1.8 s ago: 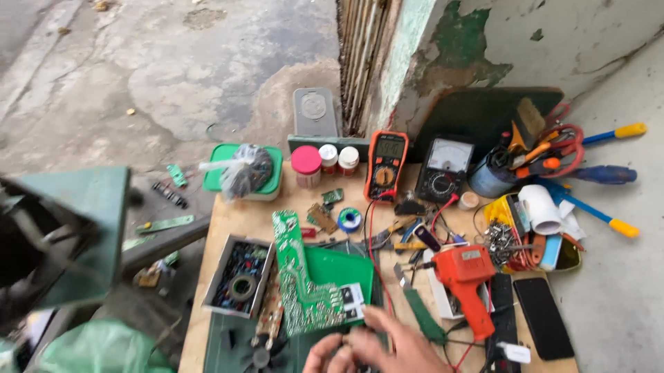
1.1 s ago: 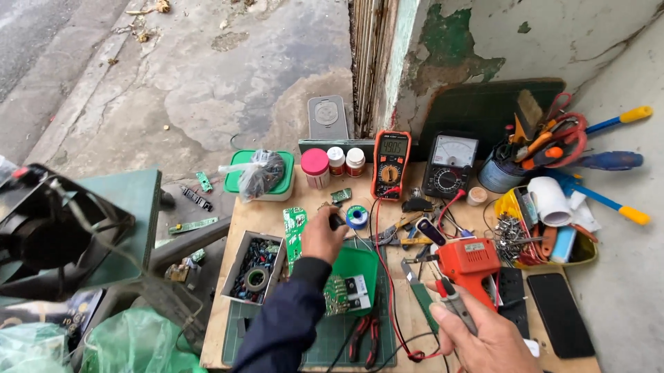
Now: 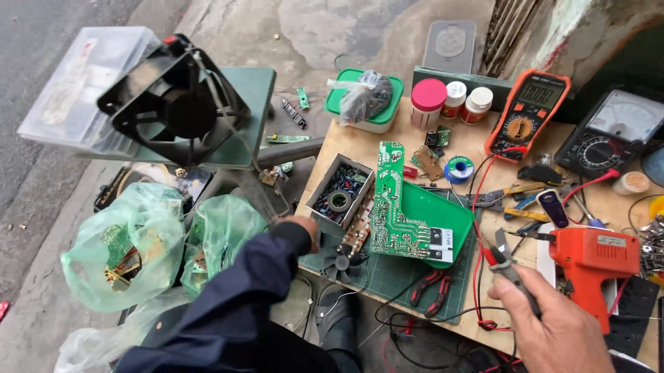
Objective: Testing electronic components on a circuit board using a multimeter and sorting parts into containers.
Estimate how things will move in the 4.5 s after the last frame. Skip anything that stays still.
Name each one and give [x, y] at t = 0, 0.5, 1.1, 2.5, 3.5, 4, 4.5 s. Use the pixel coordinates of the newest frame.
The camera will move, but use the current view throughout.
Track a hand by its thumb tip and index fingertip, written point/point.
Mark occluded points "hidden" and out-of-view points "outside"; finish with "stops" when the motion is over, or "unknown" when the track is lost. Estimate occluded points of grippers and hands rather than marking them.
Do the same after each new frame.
red and black multimeter probe pair: [505, 268] [454, 291] [442, 304] [427, 312] [425, 312] [422, 310] [420, 307]
black box capacitor: [337, 237] [356, 236] [405, 297] [392, 295] [391, 292] stops
left hand: [319, 251]/[306, 234] [364, 249]/[356, 229] [409, 318]/[415, 277] [397, 309]/[405, 284] [399, 309]/[403, 282] [399, 303]/[402, 282] [399, 293]/[401, 282]
right hand: [500, 286]/[494, 284] [450, 296]/[445, 297] [443, 313]/[434, 310] [437, 334]/[429, 297] [438, 337]/[429, 299] [434, 337]/[430, 302] [427, 324]/[424, 296]

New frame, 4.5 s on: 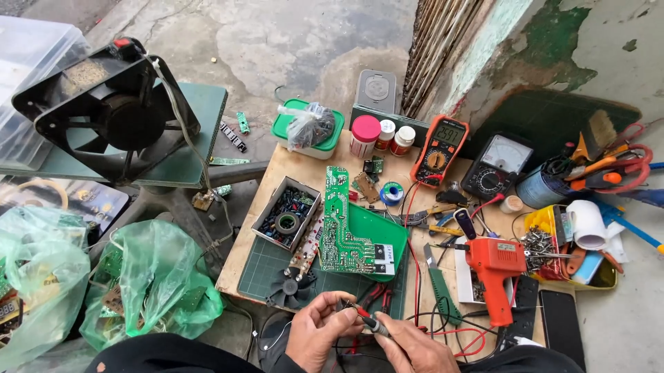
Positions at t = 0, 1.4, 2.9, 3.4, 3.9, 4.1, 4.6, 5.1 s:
right hand: [379, 338]/[374, 311] [379, 336]/[373, 328] stops

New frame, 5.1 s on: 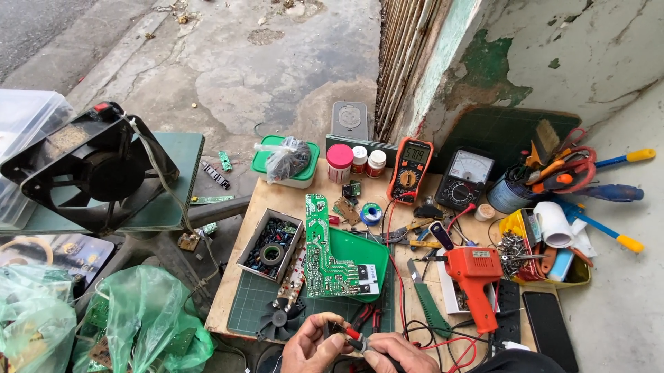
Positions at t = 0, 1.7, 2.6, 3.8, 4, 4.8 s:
red and black multimeter probe pair: [358, 340] [370, 342] [444, 324] [398, 319] [397, 318] [357, 333]
black box capacitor: [331, 331] [343, 327] [370, 329] [380, 338] [379, 337] [327, 353]
left hand: [339, 333]/[341, 321] [352, 330]/[355, 318] [388, 342]/[365, 314] [381, 350]/[379, 316] [383, 349]/[377, 317] outside/[333, 330]
right hand: [368, 351]/[363, 348] [380, 356]/[376, 354] [416, 320]/[411, 312] [390, 324]/[394, 324] [387, 323]/[391, 332] [344, 338]/[351, 343]

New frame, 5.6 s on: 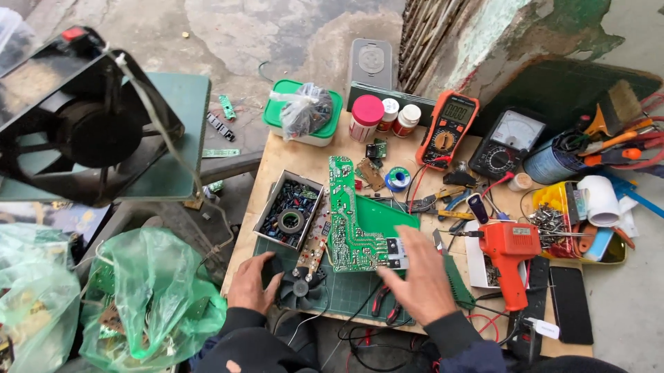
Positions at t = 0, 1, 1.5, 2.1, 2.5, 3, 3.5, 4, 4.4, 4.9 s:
L-shaped green circuit board: [351, 230] [389, 226] [377, 238] [365, 234] [358, 229] [309, 201] [292, 204] [301, 207] stops
small black fan with white wire: [300, 288] [300, 288] [300, 288] [285, 350] [244, 308] [284, 205] hidden hidden hidden hidden
green plastic lid: [381, 228] [381, 228] [381, 228] [381, 228] [381, 228] [381, 228] [381, 228] [374, 237] [375, 248] [383, 265]
white plastic tub of capacitors: hidden hidden hidden hidden hidden hidden hidden [373, 242] [372, 251] [377, 265]
left hand: [280, 275]/[271, 255] [322, 259]/[315, 249] [272, 356]/[270, 340] [301, 361]/[292, 335] [277, 304]/[256, 272] [276, 204]/[276, 197] [283, 233]/[277, 214] [341, 278]/[321, 263] [338, 290]/[332, 274] [352, 269]/[334, 251]
right hand: [378, 270]/[398, 227] [382, 282]/[396, 239] [367, 295]/[378, 260] [358, 293]/[368, 256] [352, 289]/[362, 253] [311, 258]/[318, 222] [347, 236]/[345, 219] [414, 224]/[417, 219] [416, 233]/[415, 223] [413, 241]/[413, 240]

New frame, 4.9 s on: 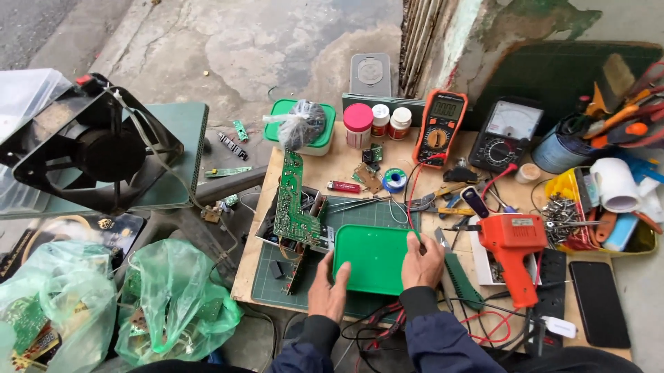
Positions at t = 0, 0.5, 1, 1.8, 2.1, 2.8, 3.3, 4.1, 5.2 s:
green plastic lid: [375, 260] [374, 262] [378, 264] [454, 321] [513, 211] [404, 198] stops
left hand: [345, 265]/[332, 251] [329, 250]/[335, 257] [336, 250]/[342, 261] [318, 262]/[318, 251] [215, 270]/[216, 245] [241, 308]/[232, 278] [237, 302]/[232, 275] [352, 280]/[352, 269] [337, 267]/[351, 262]
right hand: [412, 238]/[415, 238] [420, 236]/[419, 236] [434, 237]/[418, 251] [516, 239]/[511, 300] [584, 152]/[590, 187] [520, 197]/[508, 178] [363, 278]/[355, 262] [367, 300]/[367, 271] [641, 255]/[617, 245]

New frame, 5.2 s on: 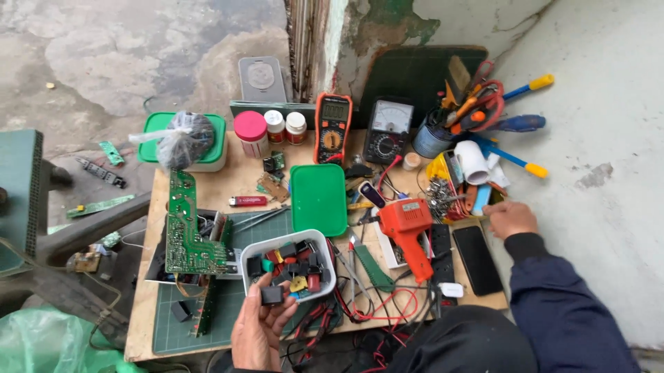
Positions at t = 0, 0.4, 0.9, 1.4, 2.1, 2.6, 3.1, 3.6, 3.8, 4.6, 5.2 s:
dark grey box capacitor: [272, 295] [289, 271] [299, 276] [286, 285] [281, 287] [274, 287] [276, 287] [276, 287] [277, 287] stops
light blue flashlight: [481, 200] [487, 200] [549, 267] [362, 304] [338, 311] [335, 297] [344, 295] stops
left hand: [252, 289]/[268, 279] [271, 269]/[284, 254] [278, 277]/[294, 258] [265, 290]/[280, 269] [262, 289]/[276, 272] [258, 292]/[266, 271] [260, 292]/[266, 273] [260, 292]/[266, 273] [260, 292]/[267, 272] [260, 293]/[268, 273] [267, 290]/[267, 274]
right hand: [497, 216]/[482, 211] [495, 219]/[480, 197] [558, 237]/[550, 227] [350, 315]/[355, 270] [330, 327]/[334, 299] [336, 309]/[347, 279] [343, 303]/[355, 271] stops

